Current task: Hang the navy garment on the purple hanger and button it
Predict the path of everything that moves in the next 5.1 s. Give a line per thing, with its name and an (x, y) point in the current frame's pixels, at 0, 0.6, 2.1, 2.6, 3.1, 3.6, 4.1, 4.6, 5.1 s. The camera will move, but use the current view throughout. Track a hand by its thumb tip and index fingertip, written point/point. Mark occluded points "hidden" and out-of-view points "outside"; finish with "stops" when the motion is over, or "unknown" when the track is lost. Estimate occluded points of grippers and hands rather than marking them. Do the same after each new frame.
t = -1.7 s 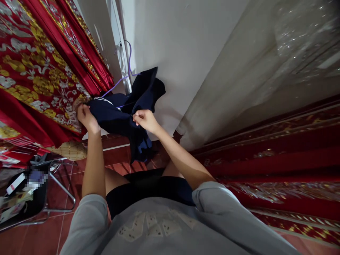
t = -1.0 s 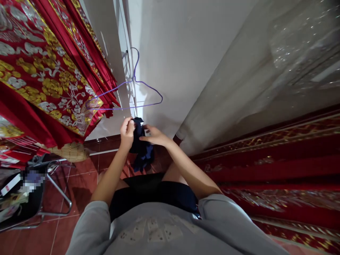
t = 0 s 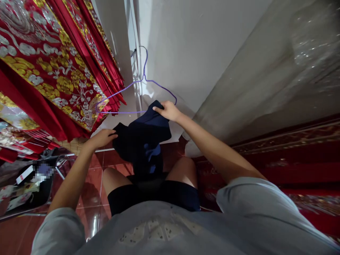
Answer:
navy garment: (143, 140) (144, 132) (142, 131) (144, 134) (161, 120) (159, 120) (157, 113) (131, 149) (140, 107)
purple hanger: (142, 89) (142, 89) (152, 85) (151, 84) (147, 81) (145, 83) (125, 75) (122, 120) (134, 59)
left hand: (119, 134)/(114, 139) (113, 114)/(111, 118) (109, 106)/(106, 108) (125, 96)/(130, 93) (120, 94)/(121, 93) (118, 101)/(120, 102) (126, 87)/(133, 84) (124, 124)/(124, 130) (126, 109)/(126, 96)
right hand: (153, 109)/(161, 112) (165, 106)/(173, 112) (166, 109)/(173, 116) (166, 113)/(168, 109) unknown

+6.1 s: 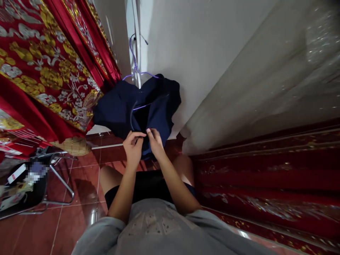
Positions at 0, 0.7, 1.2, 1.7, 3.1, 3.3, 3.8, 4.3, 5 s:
navy garment: (139, 113) (139, 112) (141, 113) (140, 112) (144, 117) (149, 129) (146, 146) (141, 137) (141, 132)
purple hanger: (137, 79) (137, 79) (137, 79) (137, 79) (137, 79) (137, 79) (137, 79) (137, 79) (145, 79)
left hand: (142, 136)/(146, 135) (144, 136)/(137, 131) (143, 141)/(140, 132) (148, 138)/(148, 140) unknown
right hand: (148, 129)/(147, 132) (147, 133)/(148, 140) (143, 137)/(145, 144) (146, 92)/(145, 101) (142, 118)/(143, 119) (135, 139)/(132, 127) (148, 130)/(145, 130) (151, 109)/(149, 110) (156, 104)/(164, 108)

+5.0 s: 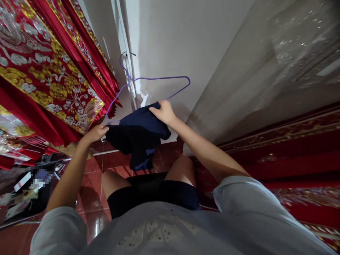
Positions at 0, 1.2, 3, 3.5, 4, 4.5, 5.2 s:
navy garment: (139, 135) (137, 134) (149, 125) (150, 115) (131, 140) (131, 143) (143, 116)
purple hanger: (135, 88) (137, 89) (129, 87) (131, 70) (111, 112) (116, 115) (129, 75)
left hand: (109, 129)/(103, 134) (105, 115)/(102, 120) (110, 100)/(114, 100) (111, 90)/(106, 80) (110, 102)/(109, 106) (119, 117)/(119, 113) (133, 122)/(132, 110)
right hand: (151, 108)/(158, 111) (151, 111)/(158, 115) (182, 92)/(171, 101) (189, 65)/(180, 82) (139, 146)/(134, 142) (153, 117)/(154, 121) (174, 79)/(170, 90)

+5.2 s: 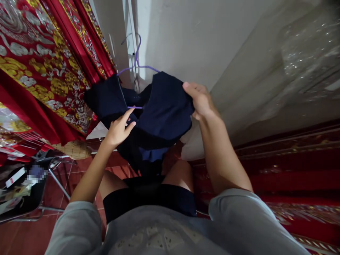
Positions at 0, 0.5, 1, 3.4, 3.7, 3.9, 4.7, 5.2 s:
navy garment: (146, 117) (146, 119) (143, 121) (153, 114) (153, 122) (149, 134) (147, 137) (141, 142)
purple hanger: (136, 74) (141, 88) stops
left hand: (135, 123)/(135, 110) (142, 133)/(143, 130) (139, 137)/(132, 130) (112, 109)/(106, 116) unknown
right hand: (183, 81)/(176, 93) (181, 117)/(183, 120) (146, 135)/(149, 146) (141, 121)/(143, 129) (137, 124)/(140, 131) (145, 127)/(146, 128) (146, 114)/(145, 111) (148, 112)/(150, 116)

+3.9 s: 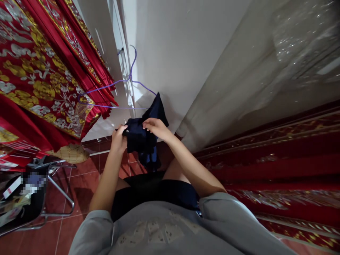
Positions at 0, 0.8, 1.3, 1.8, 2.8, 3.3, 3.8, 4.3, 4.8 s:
navy garment: (146, 133) (143, 136) (138, 142) (137, 137) (146, 127) (148, 127) (148, 121) (135, 139) (127, 140)
purple hanger: (129, 88) (129, 88) (129, 88) (129, 88) (136, 87) (133, 85) (134, 85) (114, 103) (111, 113)
left hand: (126, 122)/(122, 130) (132, 145)/(129, 146) (121, 149)/(116, 154) (111, 137)/(108, 144) (108, 100)/(111, 101) (112, 96)/(118, 89) (105, 102)/(106, 100) (115, 98)/(125, 97) (108, 108)/(111, 113)
right hand: (141, 126)/(142, 127) (141, 113)/(140, 110) (143, 111)/(146, 114) (143, 105)/(147, 110) (175, 91)/(176, 91) unknown

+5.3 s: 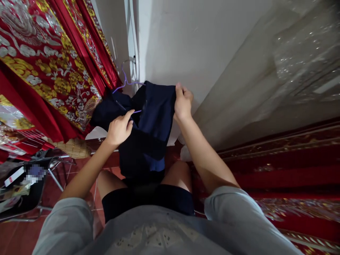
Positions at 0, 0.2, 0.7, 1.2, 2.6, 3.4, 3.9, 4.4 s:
navy garment: (142, 126) (143, 117) (146, 107) (141, 115) (142, 117) (144, 120) (144, 118) (144, 113)
purple hanger: (128, 89) (125, 82) (137, 66) (139, 86) stops
left hand: (131, 121)/(133, 109) (129, 121)/(129, 106) (133, 125)/(133, 117) (140, 136)/(134, 134) (142, 142)/(138, 136) (141, 104)/(141, 97) (136, 94)/(133, 96) (115, 128)/(117, 132)
right hand: (179, 80)/(170, 90) (177, 72)/(168, 85) (203, 64)/(194, 85) (171, 119)/(174, 119) (144, 140)/(143, 144) (145, 89)/(148, 100) (142, 110)/(147, 116) (141, 119)/(141, 123)

